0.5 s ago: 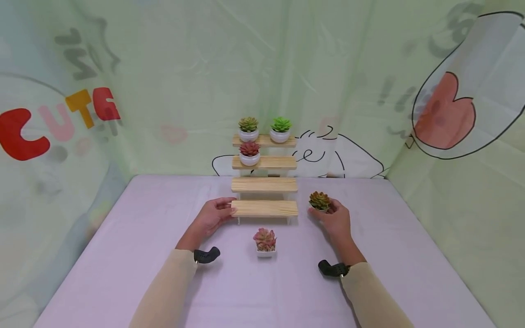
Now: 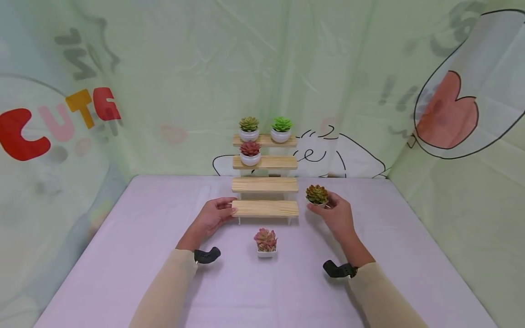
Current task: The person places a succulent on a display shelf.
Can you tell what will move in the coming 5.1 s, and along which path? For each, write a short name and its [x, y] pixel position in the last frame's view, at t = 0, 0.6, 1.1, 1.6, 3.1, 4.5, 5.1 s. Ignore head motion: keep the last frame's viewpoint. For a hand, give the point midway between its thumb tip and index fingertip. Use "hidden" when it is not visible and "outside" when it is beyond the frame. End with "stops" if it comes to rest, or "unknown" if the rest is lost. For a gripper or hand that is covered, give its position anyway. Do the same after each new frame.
green-orange succulent in round white pot: [317, 197] [308, 182] [299, 169] [289, 158] [282, 154] stops
right hand: [327, 197] [318, 182] [310, 170] [302, 159] [298, 156] [284, 228] [279, 244]

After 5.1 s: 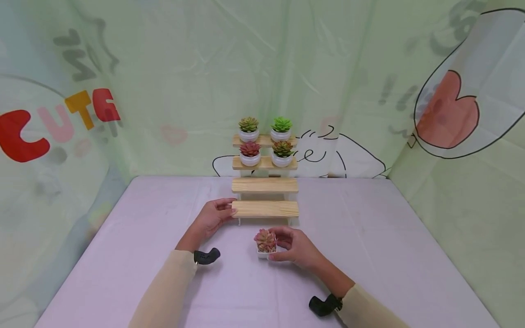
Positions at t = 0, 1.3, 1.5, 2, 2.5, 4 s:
pink succulent in square white pot: [266, 243] [259, 227] [258, 218] [254, 199] [249, 187] [249, 177]
right hand: [280, 245] [273, 230] [271, 220] [268, 201] [264, 187] [265, 177]

